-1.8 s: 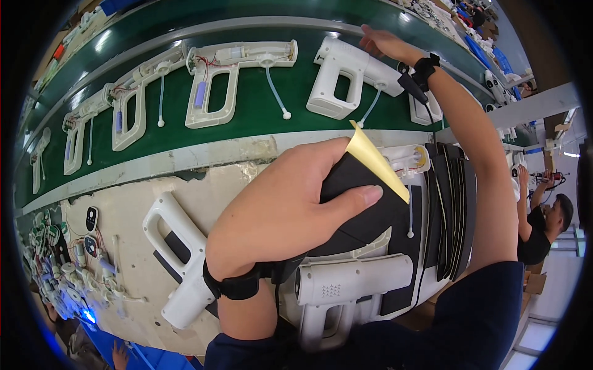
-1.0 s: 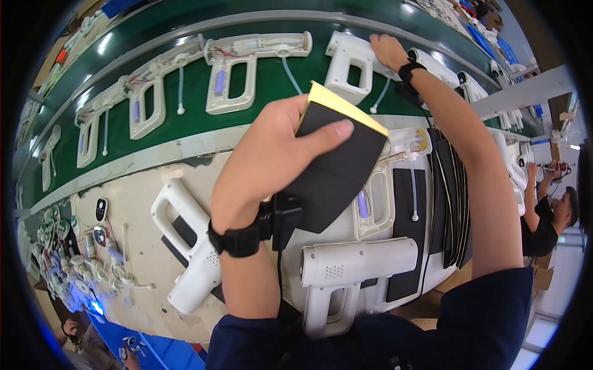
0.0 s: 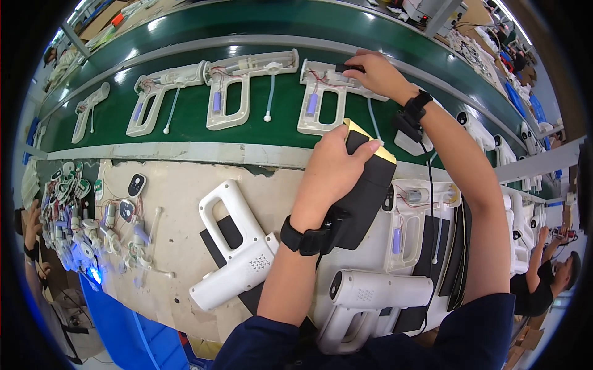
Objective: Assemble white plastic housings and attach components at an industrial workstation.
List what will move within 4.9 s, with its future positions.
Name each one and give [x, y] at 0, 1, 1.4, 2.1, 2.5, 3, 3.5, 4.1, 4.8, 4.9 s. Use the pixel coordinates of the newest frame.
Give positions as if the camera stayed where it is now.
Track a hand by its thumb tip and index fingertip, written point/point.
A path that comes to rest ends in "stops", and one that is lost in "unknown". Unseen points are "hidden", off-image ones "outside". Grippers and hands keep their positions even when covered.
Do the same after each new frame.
black foam sheet with yellow backing: [363, 187] [415, 186] [474, 261] [484, 269] [468, 266] [453, 257] [452, 253] [441, 257] [401, 240] [401, 239]
white plastic housing cover: [237, 248] [237, 248] [238, 255] [214, 229] [343, 68] [377, 94] [379, 99] [384, 103] stops
small black foam piece: [350, 68] [323, 107] [322, 115] [322, 115] hidden hidden hidden hidden hidden hidden
left hand: [377, 142]/[358, 144] [422, 181]/[402, 165] [449, 289]/[441, 261] [453, 318]/[454, 286] [461, 299]/[455, 263] [458, 277]/[441, 248] [456, 269]/[440, 239] [449, 258]/[434, 223] [422, 230]/[416, 208] [420, 226]/[412, 205]
right hand: [347, 73]/[349, 64] [333, 115]/[323, 101] [263, 229]/[248, 228] [238, 197]/[202, 194] [385, 71]/[374, 46] [411, 95]/[400, 73] [409, 103]/[397, 83] [383, 72]/[387, 80] [398, 78]/[404, 86] [394, 77]/[400, 84]

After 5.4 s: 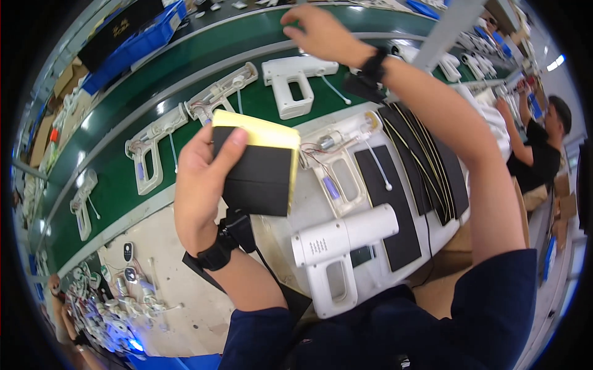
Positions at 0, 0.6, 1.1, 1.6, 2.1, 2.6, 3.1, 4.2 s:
black foam sheet with yellow backing: [258, 166] [281, 252] [210, 281] [190, 246] [237, 268] stops
stack of white housing covers: hidden [493, 301] [487, 295] [482, 293] [483, 291] [473, 291] [545, 277] [151, 257]
left hand: [242, 132]/[245, 126] [82, 135]/[103, 120] [137, 160]/[143, 160] [158, 224]/[166, 224] [153, 199]/[129, 185] [264, 236]/[241, 213] [464, 250]/[466, 220] [145, 279]/[147, 258]

